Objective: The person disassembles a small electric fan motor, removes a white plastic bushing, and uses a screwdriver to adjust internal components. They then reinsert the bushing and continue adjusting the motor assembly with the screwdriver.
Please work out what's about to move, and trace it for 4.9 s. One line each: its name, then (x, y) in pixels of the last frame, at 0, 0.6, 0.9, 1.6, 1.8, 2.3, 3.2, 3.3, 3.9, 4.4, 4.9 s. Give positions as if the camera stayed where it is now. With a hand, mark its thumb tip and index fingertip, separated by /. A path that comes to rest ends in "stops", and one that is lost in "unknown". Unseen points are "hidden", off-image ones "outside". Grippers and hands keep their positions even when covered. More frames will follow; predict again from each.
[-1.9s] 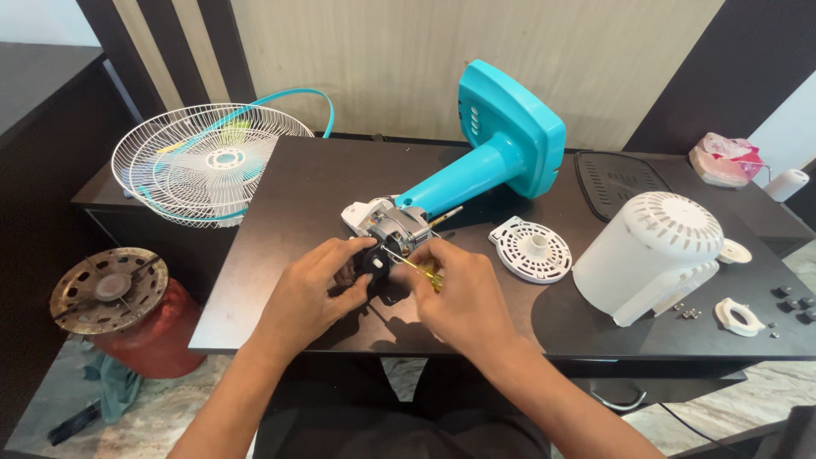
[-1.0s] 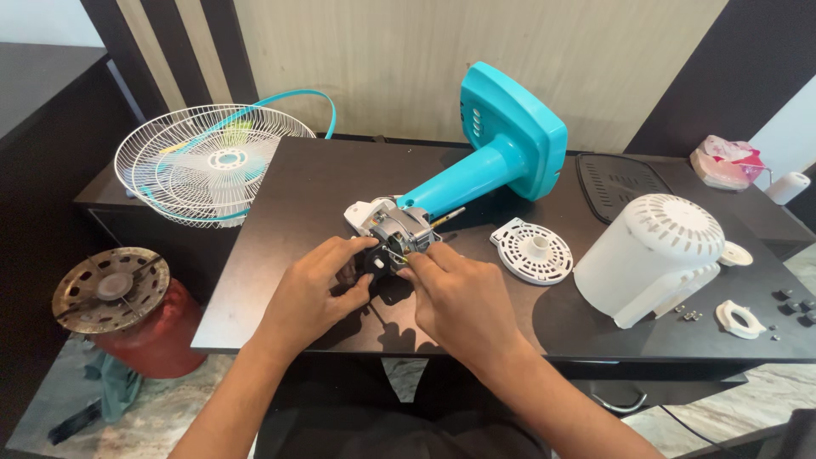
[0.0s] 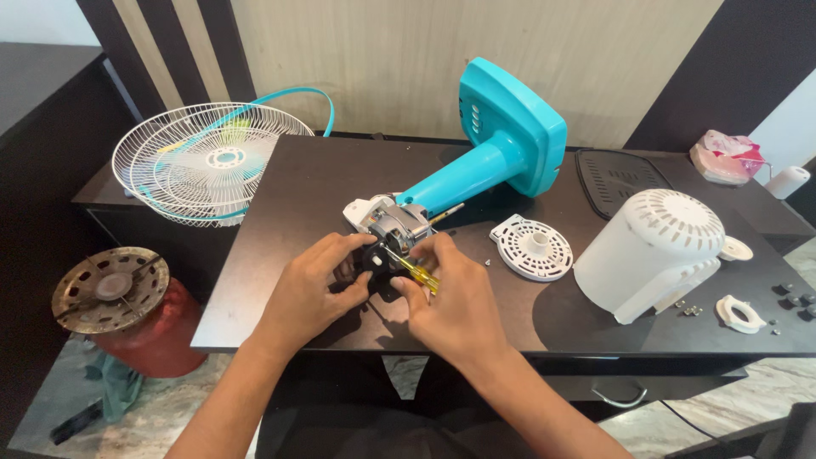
yellow-handled screwdriver: (414, 270) (420, 270) (419, 273) (424, 270) (418, 267) (426, 271) (415, 266) (400, 259) (403, 257) (416, 268) (421, 270)

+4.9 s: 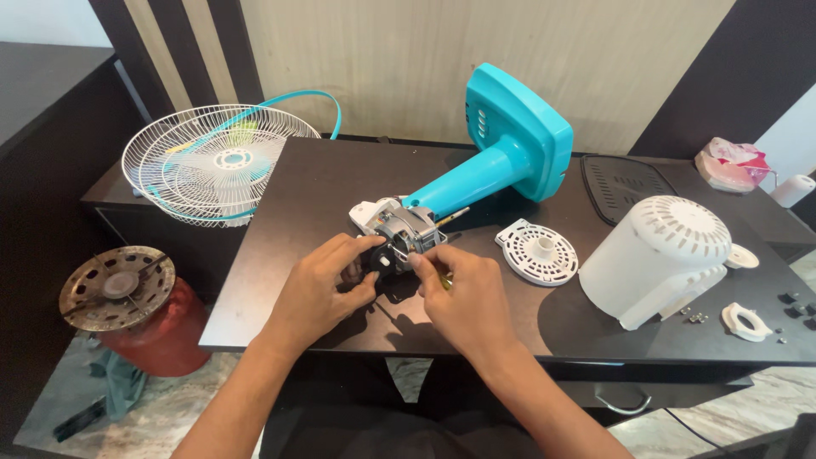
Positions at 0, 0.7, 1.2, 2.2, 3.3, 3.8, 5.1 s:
yellow-handled screwdriver: (426, 272) (419, 270) (424, 270) (422, 269) (423, 270) (404, 258) (502, 260)
right hand: (410, 262)/(416, 261) (405, 276)/(416, 253) (412, 258)/(417, 275) (400, 280)/(413, 250) (407, 269)/(409, 258) (412, 268)/(409, 257) (488, 265)/(495, 260)

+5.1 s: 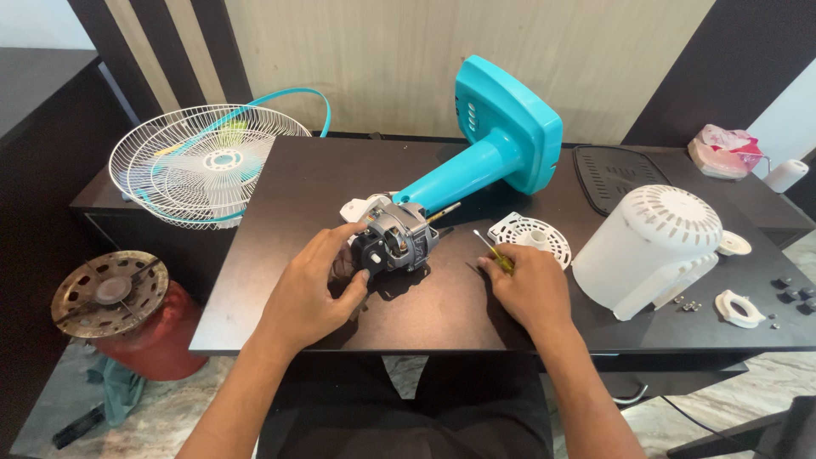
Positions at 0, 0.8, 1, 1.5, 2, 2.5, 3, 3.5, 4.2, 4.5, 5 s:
yellow-handled screwdriver: (496, 254) (401, 276) (392, 283) (390, 275) (380, 279) (380, 276) (372, 288) (376, 285) (387, 283) (406, 285) (417, 313)
left hand: (366, 278)/(363, 227) (351, 284)/(354, 232) (354, 288)/(356, 232) (354, 281)/(357, 235) (353, 281)/(356, 237) (354, 279)/(357, 236) (351, 283)/(356, 237) (354, 282)/(358, 239) (360, 284)/(358, 238) (370, 282)/(360, 235) (366, 280)/(369, 244)
right hand: (481, 259)/(489, 253) (381, 286)/(389, 277) (374, 292)/(381, 280) (373, 285)/(380, 270) (369, 279)/(370, 268) (372, 278)/(378, 266) (372, 290)/(371, 275) (372, 288)/(374, 273) (375, 283)/(382, 275) (393, 288)/(397, 271) (403, 315)/(406, 298)

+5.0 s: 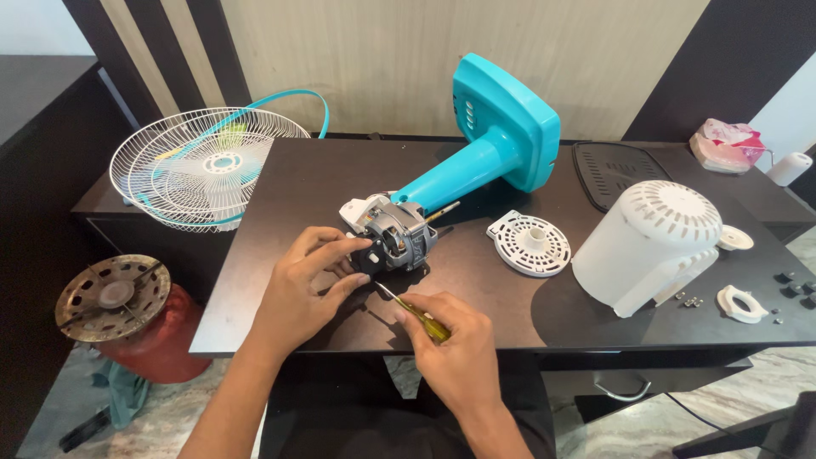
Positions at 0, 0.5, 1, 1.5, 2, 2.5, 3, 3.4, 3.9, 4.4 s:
yellow-handled screwdriver: (414, 312) (404, 310) (401, 307) (398, 305) (403, 306) (398, 302) (400, 304) (398, 309) (400, 304) (396, 300)
right hand: (401, 315)/(403, 298) (390, 312)/(391, 292) (396, 315)/(393, 291) (392, 306)/(397, 294) (390, 308)/(399, 292) (383, 303)/(402, 290) (386, 303)/(399, 295) (390, 314)/(400, 302) (387, 297)/(396, 285) (385, 298)/(392, 290)

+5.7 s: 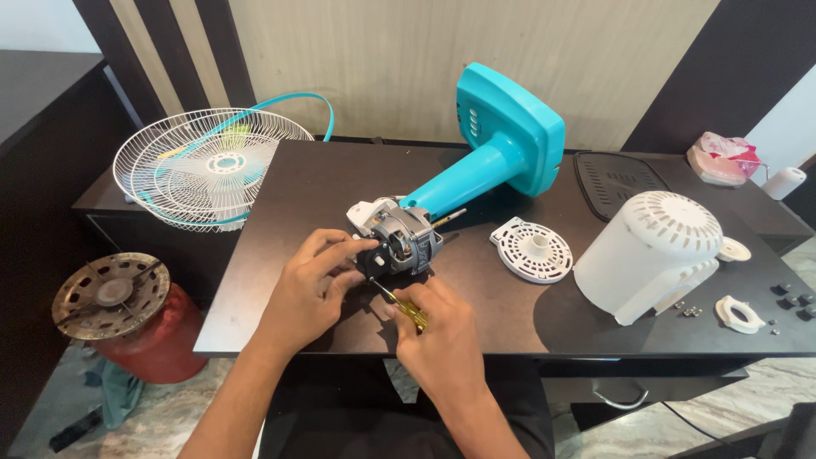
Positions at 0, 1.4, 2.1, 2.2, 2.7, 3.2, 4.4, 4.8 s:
right hand: (391, 310)/(398, 297) (381, 308)/(386, 293) (379, 308)/(391, 294) (380, 305)/(390, 299) (376, 306)/(389, 292) (378, 301)/(383, 296) (376, 301)/(380, 295) (375, 305)/(385, 290)

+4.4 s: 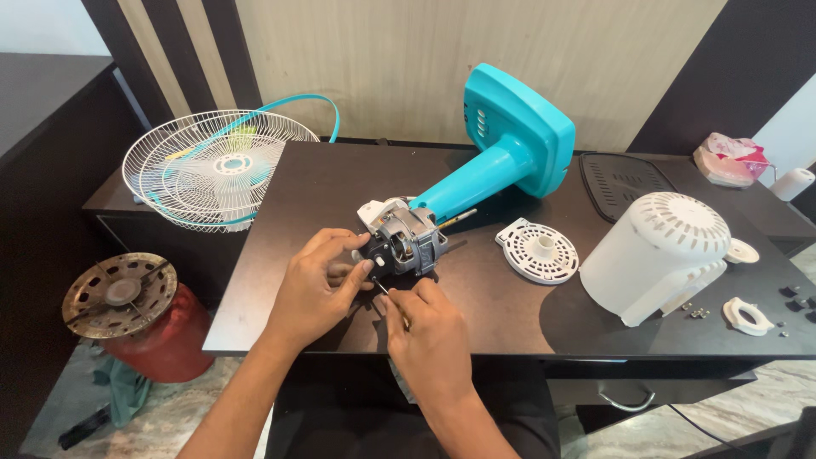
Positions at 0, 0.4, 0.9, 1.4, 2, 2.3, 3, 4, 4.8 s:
yellow-handled screwdriver: (394, 303) (397, 305) (388, 293) (399, 304) (418, 295) (408, 310) (405, 310) (390, 292) (410, 274)
left hand: (368, 264)/(370, 240) (368, 263)/(370, 239) (369, 265)/(369, 240) (368, 266)/(366, 241) (358, 263)/(370, 224) (373, 286)/(388, 235) stops
right hand: (384, 300)/(387, 295) (382, 304)/(392, 290) (385, 304)/(385, 294) (387, 298)/(390, 295) (405, 297)/(405, 289) (393, 306)/(393, 291) (389, 309)/(391, 288) (392, 294)/(385, 304) (402, 274)/(402, 254)

